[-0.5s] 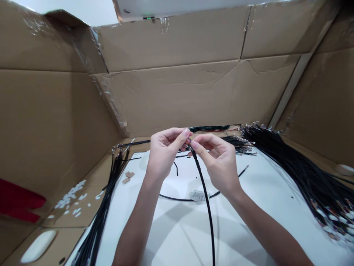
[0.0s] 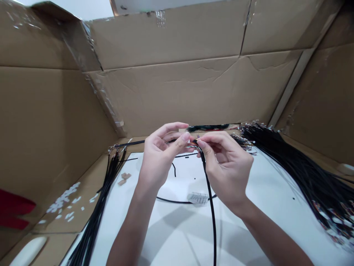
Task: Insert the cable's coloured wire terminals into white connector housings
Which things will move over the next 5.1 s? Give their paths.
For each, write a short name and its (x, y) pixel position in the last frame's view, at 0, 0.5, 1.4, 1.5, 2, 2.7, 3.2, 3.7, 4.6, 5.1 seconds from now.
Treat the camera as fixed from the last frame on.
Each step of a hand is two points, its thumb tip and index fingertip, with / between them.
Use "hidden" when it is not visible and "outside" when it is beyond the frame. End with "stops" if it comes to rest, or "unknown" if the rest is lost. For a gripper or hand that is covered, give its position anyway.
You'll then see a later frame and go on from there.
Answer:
black cable with coloured wires: (211, 201) (215, 205) (210, 205) (211, 204) (214, 208) (215, 207) (215, 208) (214, 209) (216, 211) (216, 218)
white connector housing: (191, 138) (191, 142) (189, 145) (191, 145) (194, 146) (196, 147) (195, 149) (195, 150) (199, 151) (198, 151)
left hand: (195, 136)/(190, 128) (197, 141)/(188, 134) (197, 147)/(179, 142) (198, 146)/(182, 141) (197, 146)/(186, 143) (200, 145)/(199, 144) (206, 152)/(198, 151) (204, 151)/(197, 153) (209, 154)/(202, 152) (204, 151)/(201, 153)
right hand: (201, 143)/(197, 145) (209, 150)/(197, 154) (204, 153)/(199, 154) (205, 152)/(200, 155) (208, 153)/(202, 158) (213, 153)/(204, 157) (210, 154)/(201, 165) (212, 161)/(199, 156) (210, 157)/(201, 162) (216, 157)/(208, 156)

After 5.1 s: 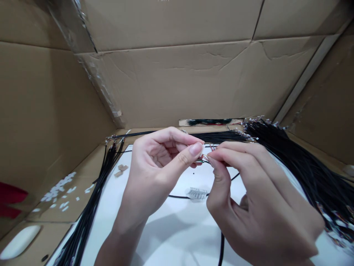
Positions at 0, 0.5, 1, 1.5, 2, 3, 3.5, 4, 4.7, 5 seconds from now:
black cable with coloured wires: (222, 236) (222, 237) (221, 234) (219, 228) (219, 208) (220, 219) (214, 208) (221, 211) (217, 215) (218, 215)
white connector housing: (202, 147) (202, 148) (203, 147) (205, 148) (204, 147) (204, 144) (199, 139) (204, 131) (199, 137) (196, 136)
left hand: (209, 148)/(205, 150) (207, 147)/(208, 151) (214, 153)/(207, 154) (214, 152)/(208, 152) (208, 145)/(208, 146) (208, 143)/(206, 145) (201, 135)/(201, 139) (207, 142)/(208, 127) (209, 149)/(212, 140) (203, 145)/(206, 132)
right hand: (224, 156)/(213, 153) (224, 178)/(212, 158) (218, 159)/(205, 156) (221, 161)/(206, 155) (213, 157)/(208, 162) (220, 152)/(205, 155) (205, 160)/(201, 149) (209, 149)/(213, 139) (198, 161)/(218, 146) (202, 145)/(207, 141)

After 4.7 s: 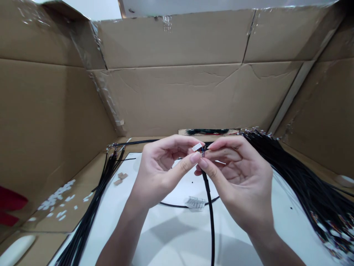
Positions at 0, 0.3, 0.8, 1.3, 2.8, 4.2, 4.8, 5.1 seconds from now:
black cable with coloured wires: (211, 208) (212, 209) (213, 211) (211, 212) (213, 211) (220, 214) (234, 233) (240, 244)
white connector housing: (197, 146) (194, 145) (196, 144) (191, 145) (191, 148) (196, 148) (199, 150) (201, 152)
left hand: (205, 156)/(207, 149) (200, 153)/(202, 143) (195, 147)/(200, 137) (199, 151)/(198, 139) (197, 152)/(202, 144) (200, 148)/(200, 142) (203, 150)/(202, 147) (202, 154)/(203, 148)
right hand: (196, 166)/(212, 154) (199, 153)/(204, 150) (201, 150)/(202, 157) (201, 149)/(203, 157) (202, 154)/(208, 139) (205, 154)/(202, 160) (214, 161)/(209, 165) (217, 165)/(211, 169)

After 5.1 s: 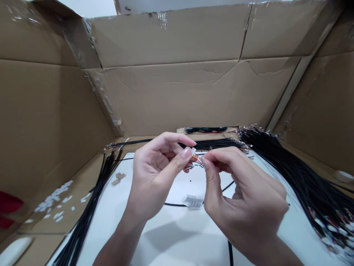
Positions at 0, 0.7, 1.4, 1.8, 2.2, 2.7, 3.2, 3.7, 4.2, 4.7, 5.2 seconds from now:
black cable with coloured wires: (230, 245) (230, 246) (231, 242) (232, 242) (232, 246) (233, 239) (213, 207) (208, 208) (207, 207) (212, 211) (215, 231)
white connector housing: (193, 151) (194, 153) (197, 156) (200, 155) (201, 157) (202, 153) (186, 143) (183, 144) (186, 146) (191, 149) (192, 151)
left hand: (195, 152)/(194, 146) (197, 153)/(197, 147) (200, 156)/(202, 154) (198, 158)/(200, 161) (204, 157)/(204, 158) (203, 153)/(211, 152) (185, 142)/(190, 139) (184, 143)/(188, 142) (187, 146)/(192, 143) (192, 148)/(196, 145) (194, 148)/(198, 148)
right hand: (210, 163)/(203, 168) (210, 162)/(204, 171) (212, 164)/(207, 174) (215, 164)/(207, 173) (214, 162)/(206, 175) (217, 159)/(210, 175) (202, 151)/(207, 133) (194, 155)/(194, 159) (194, 156)/(195, 163) (200, 164)/(199, 166) (206, 164)/(198, 166)

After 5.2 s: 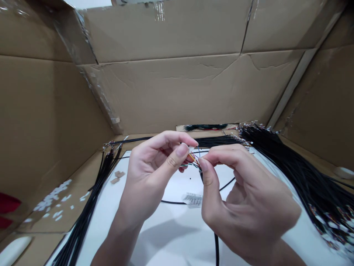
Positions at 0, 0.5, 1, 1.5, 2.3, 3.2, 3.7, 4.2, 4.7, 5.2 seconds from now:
black cable with coloured wires: (216, 238) (212, 213) (212, 212) (212, 211) (212, 211) (212, 211) (215, 212) (213, 212) (212, 209) (207, 211)
white connector housing: (190, 149) (193, 150) (194, 150) (194, 150) (194, 150) (195, 150) (198, 153) (199, 149) (199, 145) (197, 140)
left hand: (193, 147)/(197, 147) (193, 148)/(199, 146) (194, 148)/(199, 148) (193, 148)/(199, 147) (194, 148)/(199, 147) (195, 147)/(201, 147) (199, 149)/(205, 151) (201, 156)/(209, 157) (204, 154)/(205, 136) (206, 158)/(207, 135)
right hand: (205, 164)/(198, 166) (200, 162)/(200, 168) (198, 159)/(201, 170) (199, 160)/(202, 170) (200, 159)/(204, 171) (198, 160)/(205, 170) (199, 161)/(202, 169) (197, 163)/(200, 169) (202, 151)/(202, 160) (206, 145)/(203, 147)

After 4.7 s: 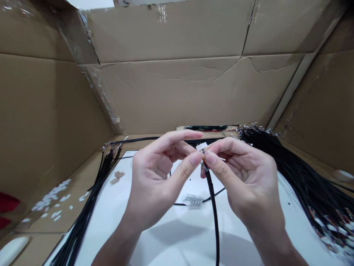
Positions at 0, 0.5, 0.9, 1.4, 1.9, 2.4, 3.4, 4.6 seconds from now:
black cable with coloured wires: (215, 211) (210, 212) (213, 215) (221, 216) (221, 216) (221, 216) (225, 217) (233, 225)
white connector housing: (202, 146) (201, 142) (203, 141) (204, 143) (204, 142) (208, 146) (216, 143) (231, 154)
left hand: (207, 156)/(208, 138) (208, 159)/(210, 137) (209, 157)/(208, 137) (215, 159)/(214, 140) (216, 160)/(214, 140) (218, 161)/(215, 143) (213, 155)/(206, 134) (220, 154)/(202, 136)
right hand: (204, 152)/(205, 162) (209, 147)/(206, 149) (210, 146)/(205, 129) (214, 152)/(203, 144) (215, 150)/(204, 139) (213, 151)/(210, 145) (232, 152)/(220, 135) (221, 166)/(216, 160)

